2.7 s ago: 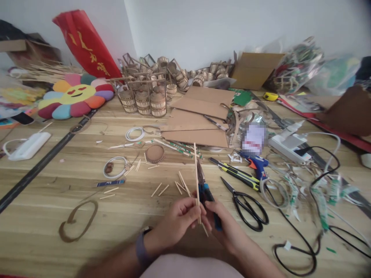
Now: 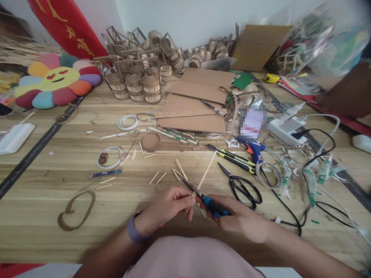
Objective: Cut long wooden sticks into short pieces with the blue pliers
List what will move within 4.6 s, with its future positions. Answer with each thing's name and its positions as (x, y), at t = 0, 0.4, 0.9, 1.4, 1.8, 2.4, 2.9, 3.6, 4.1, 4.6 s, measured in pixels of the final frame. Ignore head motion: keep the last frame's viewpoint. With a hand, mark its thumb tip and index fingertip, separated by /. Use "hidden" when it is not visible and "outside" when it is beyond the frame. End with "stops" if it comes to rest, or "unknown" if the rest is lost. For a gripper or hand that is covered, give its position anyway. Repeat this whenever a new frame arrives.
blue-handled pliers: (207, 202) (207, 202) (207, 201) (207, 201) (212, 195) (202, 180) (198, 183) (206, 183) (202, 186) (192, 193)
long wooden stick: (203, 179) (202, 179) (201, 180) (204, 180) (186, 152) (205, 177) (205, 179) (202, 185) (201, 180) (198, 178)
left hand: (199, 197)/(203, 210) (198, 196)/(199, 206) (197, 194)/(199, 204) (199, 195)/(199, 206) (181, 176)/(185, 184) (188, 189)/(188, 196) (185, 190)/(183, 197) (193, 194)/(191, 206) (187, 183)/(190, 189) (190, 196)/(186, 205)
right hand: (223, 226)/(211, 218) (220, 224)/(206, 215) (220, 225)/(202, 212) (222, 225)/(210, 216) (214, 210)/(207, 203) (199, 182)/(199, 182) (197, 183)/(199, 186) (200, 186)/(203, 186) (195, 190)/(194, 181) (189, 199)/(184, 180)

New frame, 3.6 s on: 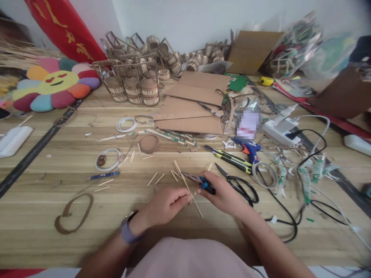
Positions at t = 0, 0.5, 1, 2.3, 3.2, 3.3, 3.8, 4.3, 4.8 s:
blue-handled pliers: (203, 183) (200, 186) (190, 194) (213, 189) (204, 199) stops
long wooden stick: (199, 185) (198, 180) (196, 178) (183, 169) (195, 185) stops
left hand: (191, 195)/(189, 207) (184, 183)/(188, 189) (188, 197)/(184, 205) (186, 182)/(188, 192) (196, 196)/(199, 207) stops
right hand: (197, 187)/(200, 187) (193, 190)/(191, 182) (187, 200)/(181, 180) (207, 198)/(204, 196) (207, 214)/(199, 208) (207, 215)/(200, 209) (209, 216)/(202, 209) (207, 213)/(200, 209) (207, 212)/(200, 208)

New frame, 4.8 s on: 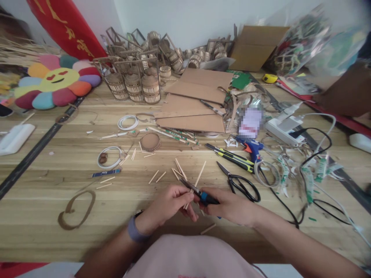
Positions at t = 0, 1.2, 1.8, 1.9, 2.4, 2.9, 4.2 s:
blue-handled pliers: (204, 198) (203, 196) (202, 193) (207, 188) (198, 179) (200, 178) (217, 174)
long wooden stick: (196, 184) (196, 182) (196, 177) (185, 163) (199, 176) (199, 178) (203, 179)
left hand: (198, 193)/(199, 204) (194, 187)/(196, 201) (191, 185)/(192, 197) (182, 176)/(185, 187) (186, 187)/(187, 193) (189, 188)/(189, 197) (175, 200)/(185, 218)
right hand: (209, 210)/(202, 207) (206, 209)/(200, 204) (201, 203)/(198, 201) (202, 195)/(201, 196) (195, 180)/(195, 179) (196, 182)/(198, 184) (207, 175)/(208, 176)

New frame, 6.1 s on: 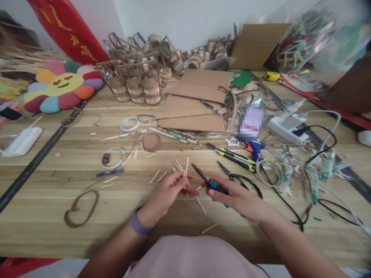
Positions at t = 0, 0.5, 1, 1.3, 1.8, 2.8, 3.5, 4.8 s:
blue-handled pliers: (213, 185) (212, 194) (210, 192) (209, 193) (209, 193) (208, 192) (207, 192) (201, 178)
long wooden stick: (187, 170) (196, 178) (198, 180) (200, 181) (201, 182) (199, 181) (201, 181) (192, 182)
left hand: (191, 176)/(193, 180) (198, 185)/(199, 195) (200, 187)/(200, 196) (201, 188)/(202, 199) (201, 189)/(203, 201) (199, 186)/(200, 196) (200, 186)/(202, 199) (189, 187)/(188, 195)
right hand: (205, 189)/(202, 188) (208, 200)/(200, 196) (205, 201)/(200, 200) (204, 203)/(201, 203) (205, 204)/(200, 201) (207, 205)/(201, 200) (208, 201)/(203, 200) (198, 181)/(199, 182)

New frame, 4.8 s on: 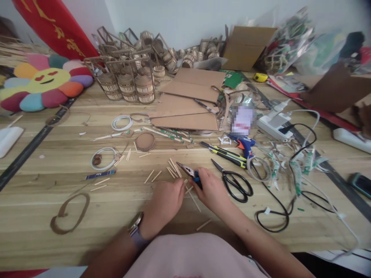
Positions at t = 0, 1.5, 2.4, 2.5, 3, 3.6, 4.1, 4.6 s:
blue-handled pliers: (195, 176) (193, 183) (199, 154) (195, 149) (170, 137) (182, 145) (221, 159) (222, 161)
clear and green chopstick wrapper: (163, 134) (163, 134) (163, 134) (163, 134) (162, 133) (165, 138) (209, 141) (211, 145)
long wooden chopstick: hidden hidden hidden hidden hidden (164, 138) (205, 136) (208, 140)
long wooden chopstick: hidden hidden hidden hidden hidden (163, 139) (204, 137) (206, 141)
left hand: (184, 186)/(183, 193) (189, 179)/(193, 184) (169, 170)/(171, 169) (170, 170)/(173, 165) (177, 176)/(181, 175) (173, 173)/(178, 175) (170, 170)/(175, 173) (208, 237)/(206, 242)
right hand: (193, 180)/(193, 180) (184, 193)/(184, 177) (197, 158)/(196, 153) (194, 153)/(193, 148) (168, 142)/(169, 135) (181, 147)/(183, 146) (210, 160)/(212, 161) (210, 162)/(211, 162)

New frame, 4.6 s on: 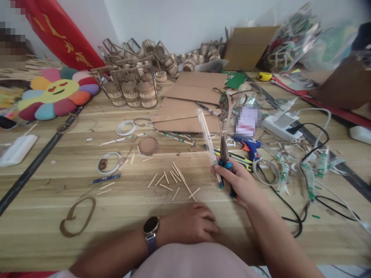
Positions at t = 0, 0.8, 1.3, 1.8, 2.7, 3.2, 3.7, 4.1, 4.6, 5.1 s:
blue-handled pliers: (225, 164) (203, 190) (203, 187) (234, 194) (370, 161) (207, 182) (223, 172) (207, 173) (208, 182) (205, 184)
clear and green chopstick wrapper: (210, 149) (179, 181) (179, 180) (203, 190) hidden hidden hidden hidden hidden hidden
long wooden chopstick: (210, 144) (178, 175) (177, 172) (146, 166) (178, 194) (197, 180) (215, 168) (199, 169) (181, 161) (181, 160)
long wooden chopstick: (208, 144) (176, 177) (175, 174) (146, 168) (176, 194) (197, 175) stops
left hand: (213, 244)/(211, 249) (164, 158)/(170, 162) (184, 175)/(189, 180) (125, 154)/(128, 154) (167, 163)/(168, 167) (183, 161)/(187, 165) (197, 182)/(198, 184) (200, 186)/(203, 197) (189, 174)/(191, 180) (191, 176)/(192, 182)
right hand: (213, 166)/(214, 166) (195, 193)/(199, 197) (193, 190)/(195, 193) (222, 195)/(225, 200) (333, 154)/(340, 158) (201, 183)/(202, 188) (210, 171)/(210, 170) (193, 173)/(199, 174) (191, 189)/(195, 176) (190, 191)/(196, 178)

